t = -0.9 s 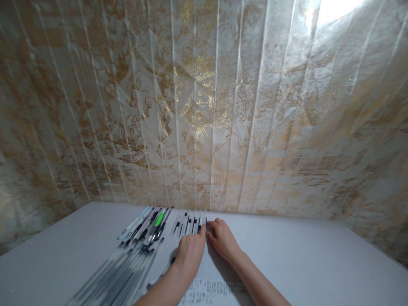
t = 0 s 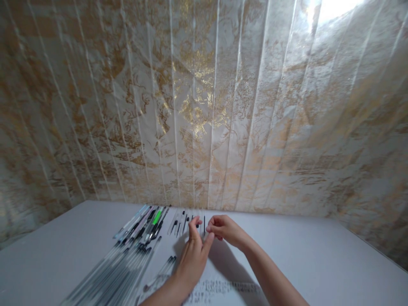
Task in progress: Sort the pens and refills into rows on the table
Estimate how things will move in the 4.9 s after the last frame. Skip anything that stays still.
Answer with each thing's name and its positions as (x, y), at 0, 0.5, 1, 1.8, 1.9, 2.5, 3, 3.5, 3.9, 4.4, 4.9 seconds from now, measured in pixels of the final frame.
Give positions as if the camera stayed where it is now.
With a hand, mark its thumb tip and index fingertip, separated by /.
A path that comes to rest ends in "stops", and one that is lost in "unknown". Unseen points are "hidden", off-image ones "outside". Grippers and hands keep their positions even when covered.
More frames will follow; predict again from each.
clear pen barrel: hidden hidden hidden hidden hidden hidden hidden (142, 226) (191, 222) (225, 273) (223, 269)
left hand: (207, 232)/(200, 220) (206, 242)/(201, 223) (205, 242)/(202, 223) (206, 243)/(202, 223) (207, 243)/(202, 224) (206, 241)/(201, 222) (203, 230)/(205, 219) (150, 225)/(149, 222) (181, 238)/(184, 239) (216, 280)/(225, 280) (209, 275)/(208, 278)
right hand: (206, 230)/(210, 232) (218, 226)/(213, 220) (215, 231)/(204, 222) (212, 222)/(206, 216) (211, 223)/(205, 217) (212, 230)/(206, 217) (211, 225)/(208, 216) (225, 210)/(219, 203) (242, 251)/(235, 243) (235, 262)/(232, 269) (244, 255)/(237, 268)

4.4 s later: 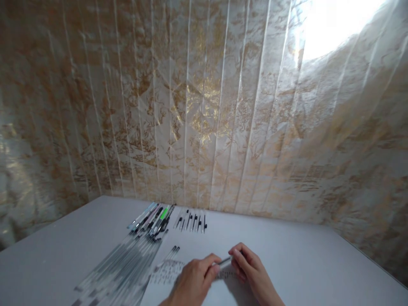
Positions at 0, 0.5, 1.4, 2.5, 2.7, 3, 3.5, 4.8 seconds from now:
left hand: (216, 267)/(223, 268) (210, 262)/(208, 264) (212, 266)/(212, 257) (212, 269)/(210, 271) (214, 268)/(211, 278) (214, 262)/(209, 274) (213, 260)/(207, 280) (210, 249)/(209, 258)
right hand: (232, 250)/(229, 259) (240, 245)/(234, 259) (243, 246)/(251, 264) (243, 246)/(250, 266) (244, 245)/(251, 266) (243, 246)/(251, 267) (243, 246)/(250, 267) (252, 241)/(247, 248)

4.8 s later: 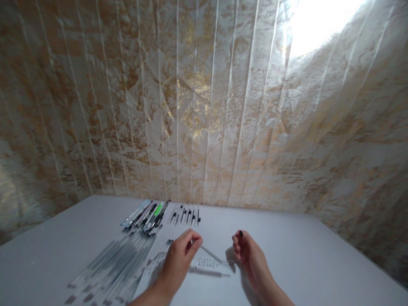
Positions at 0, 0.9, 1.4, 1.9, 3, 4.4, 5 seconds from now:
clear pen barrel: (212, 254) (215, 219) (201, 243) hidden (202, 216) stops
black ink refill: hidden (236, 226) (244, 215) (224, 231) (205, 218) stops
small black pen cap: (240, 234) hidden hidden hidden hidden hidden (205, 220)
left hand: (202, 239)/(201, 248) (199, 248)/(200, 223) (189, 246)/(192, 245) unknown
right hand: (241, 230)/(237, 236) (243, 229)/(245, 233) (251, 222)/(250, 219) (222, 213)/(225, 223) (203, 209)/(206, 213) (208, 207)/(207, 214) (209, 222)/(206, 215)

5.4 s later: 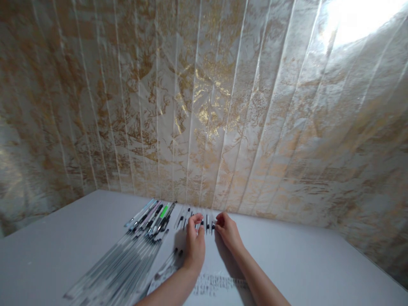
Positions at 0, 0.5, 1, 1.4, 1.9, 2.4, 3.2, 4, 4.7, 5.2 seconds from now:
clear pen with black grip: hidden hidden hidden hidden (143, 217) (144, 216) (222, 246) (236, 266) (241, 262) (237, 261)
pen cap with black clip: hidden hidden hidden hidden hidden hidden hidden (218, 269) (214, 265) (210, 263)
left hand: (201, 226)/(200, 217) (201, 227)/(201, 218) (201, 237)/(201, 224) (171, 218)/(175, 210) (141, 220)/(142, 222) (142, 218)/(139, 219) (206, 253)/(208, 256) (226, 272)/(227, 274) (219, 265)/(221, 269) (217, 259)/(218, 266)
right hand: (218, 227)/(217, 221) (218, 225)/(219, 221) (233, 256)/(234, 252) (246, 264)/(244, 264) (246, 266)/(244, 266) (248, 266)/(244, 266) (258, 251)/(251, 268) (253, 251)/(259, 277) (260, 248)/(266, 275) (250, 253)/(248, 267)

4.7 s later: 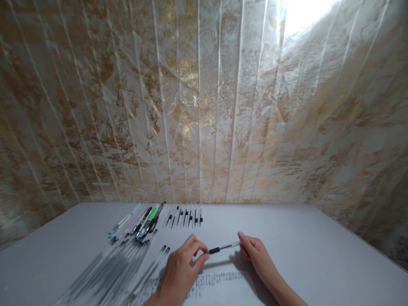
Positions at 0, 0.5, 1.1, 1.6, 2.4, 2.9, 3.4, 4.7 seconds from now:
clear pen with black grip: (224, 247) (221, 247) (227, 248) (252, 228) (203, 218) (204, 218) (202, 214) (202, 214)
black ink refill: hidden hidden (209, 249) (212, 243) (215, 245) (213, 242) (208, 224) (206, 220)
pen cap with black clip: (200, 255) (196, 253) (195, 250) (192, 249) (193, 253) (193, 251) (186, 242) (191, 247)
left hand: (205, 254)/(206, 257) (202, 249)/(204, 255) (202, 249)/(203, 254) (198, 249)/(199, 255) (201, 250)/(201, 257) (201, 247)/(201, 254) (196, 234)/(195, 243) (201, 240)/(200, 249)
right hand: (239, 231)/(248, 255) (232, 237)/(232, 251) (230, 247)/(231, 249) (255, 221)/(254, 232) (215, 219)/(210, 214) (205, 231)/(204, 214) (206, 225)/(202, 215) (206, 234)/(206, 217)

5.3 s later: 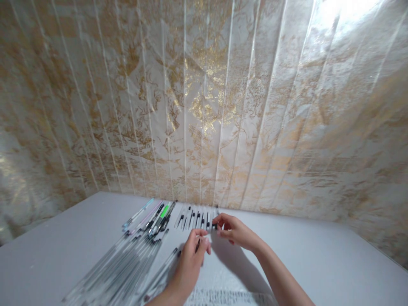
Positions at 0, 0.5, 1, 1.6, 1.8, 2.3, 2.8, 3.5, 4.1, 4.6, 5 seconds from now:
pen cap with black clip: (199, 243) (209, 240) (218, 238) (224, 216) (225, 216) (221, 217) stops
left hand: (208, 236)/(208, 238) (199, 230)/(201, 231) (207, 236)/(206, 234) (209, 237)/(207, 235) (209, 237)/(207, 235) (210, 238)/(207, 235) (210, 239)/(208, 235) (211, 239)/(208, 235) (213, 244)/(209, 236) (152, 209)/(155, 212) (151, 216)/(152, 216)
right hand: (218, 236)/(212, 226) (210, 245)/(204, 242) (220, 237)/(219, 238) (227, 222)/(228, 223) (226, 223)/(225, 216) (227, 223)/(222, 219) (227, 224)/(222, 218) (223, 223)/(221, 219) (224, 221)/(222, 219) (236, 217)/(235, 214) (249, 226)/(248, 223)

